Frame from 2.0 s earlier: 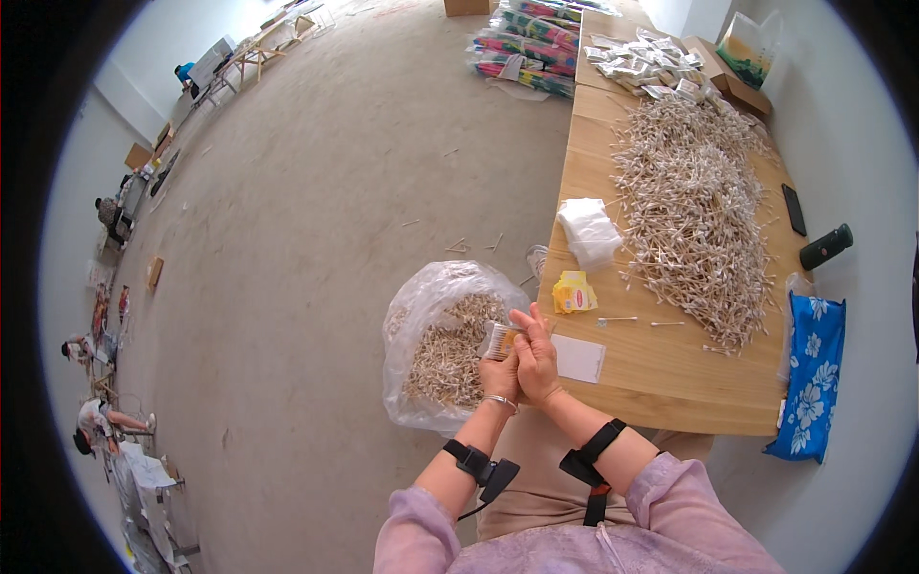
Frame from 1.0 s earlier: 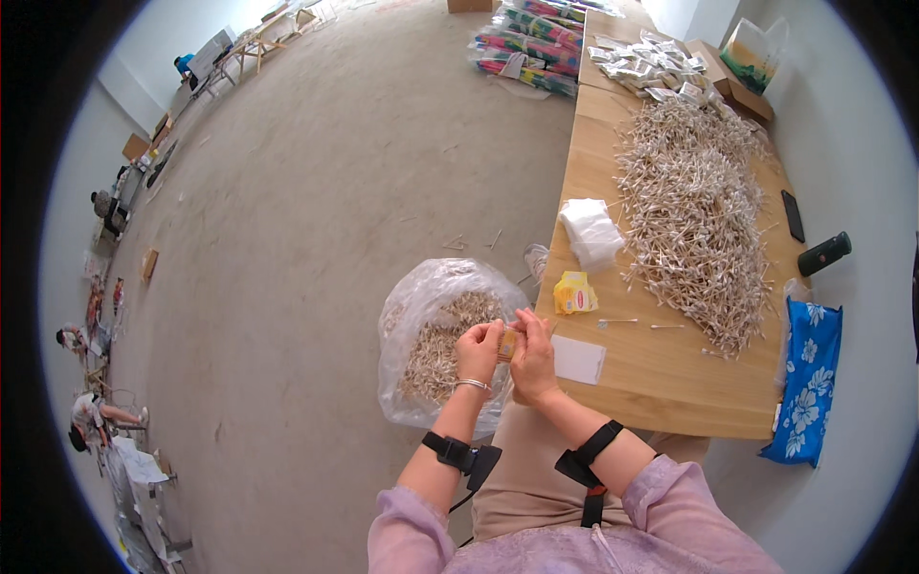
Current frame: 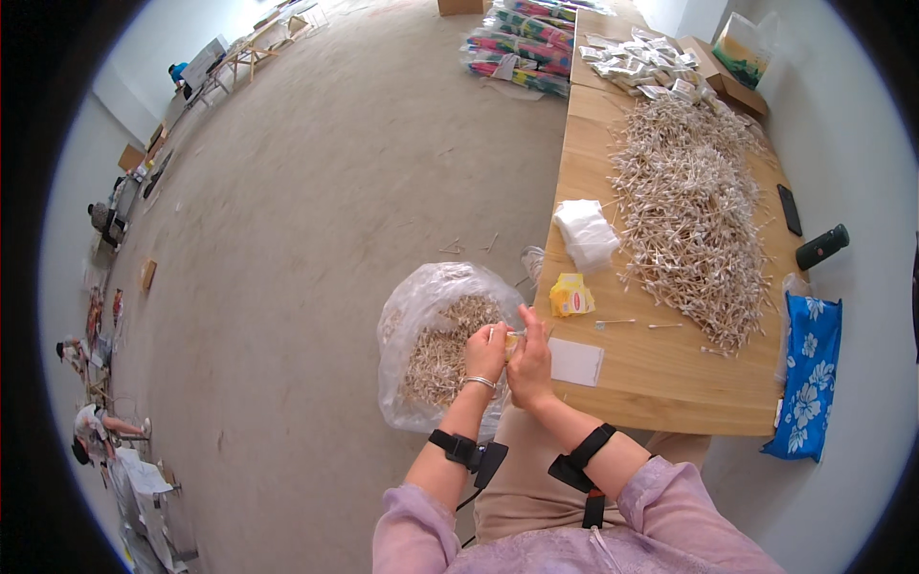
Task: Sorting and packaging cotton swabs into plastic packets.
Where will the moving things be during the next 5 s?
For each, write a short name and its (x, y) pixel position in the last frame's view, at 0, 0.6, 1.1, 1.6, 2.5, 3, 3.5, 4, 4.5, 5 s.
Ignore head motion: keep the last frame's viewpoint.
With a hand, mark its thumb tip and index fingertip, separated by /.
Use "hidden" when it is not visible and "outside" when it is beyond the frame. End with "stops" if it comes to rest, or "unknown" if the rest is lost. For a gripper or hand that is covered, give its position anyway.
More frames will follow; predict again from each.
clear plastic packet of cotton swabs with yellow label: (510, 343) (473, 335) (510, 351) (574, 401) (586, 401) (594, 398) (605, 381) (604, 391) stops
left hand: (502, 321)/(510, 329) (469, 320)/(475, 332) (503, 336)/(512, 346) (595, 409)/(600, 390) (597, 416)/(605, 403) (601, 412)/(608, 398) (604, 376)/(602, 366) (597, 384)/(593, 384) (594, 386)/(592, 368) (594, 389)/(598, 382)
right hand: (523, 336)/(524, 307) (481, 340)/(499, 302) (539, 332)/(525, 319) (577, 385)/(577, 374) (606, 410)/(610, 406) (616, 407)/(619, 376) (612, 381)/(614, 376) (604, 387)/(606, 389) (610, 394)/(609, 376) (617, 394)/(617, 382)

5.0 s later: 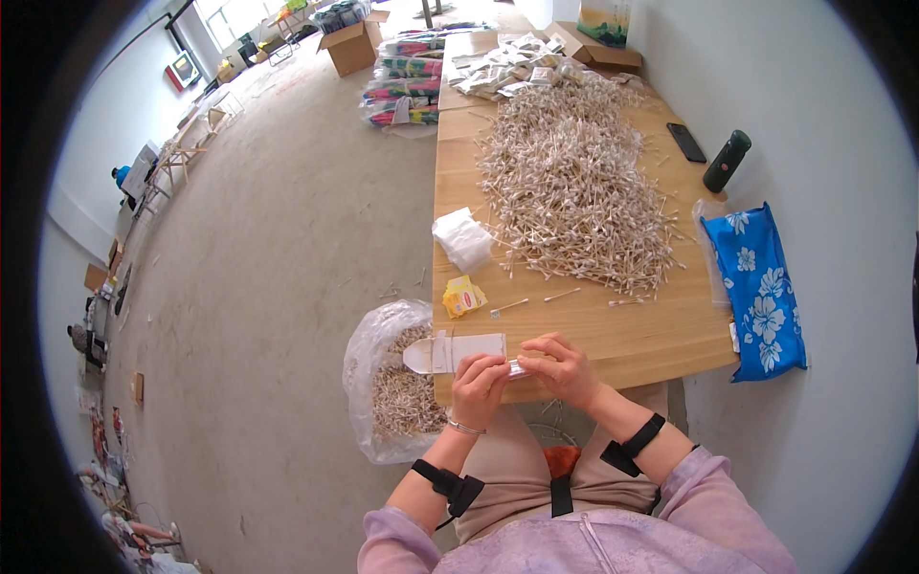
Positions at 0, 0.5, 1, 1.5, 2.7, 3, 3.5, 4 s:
right hand: (529, 371)/(523, 360) (530, 373)/(523, 351) (526, 372)/(522, 356) (527, 375)/(521, 362) (538, 366)/(530, 354) (537, 365)/(532, 351) (543, 363)/(541, 357) (528, 359)/(529, 355)

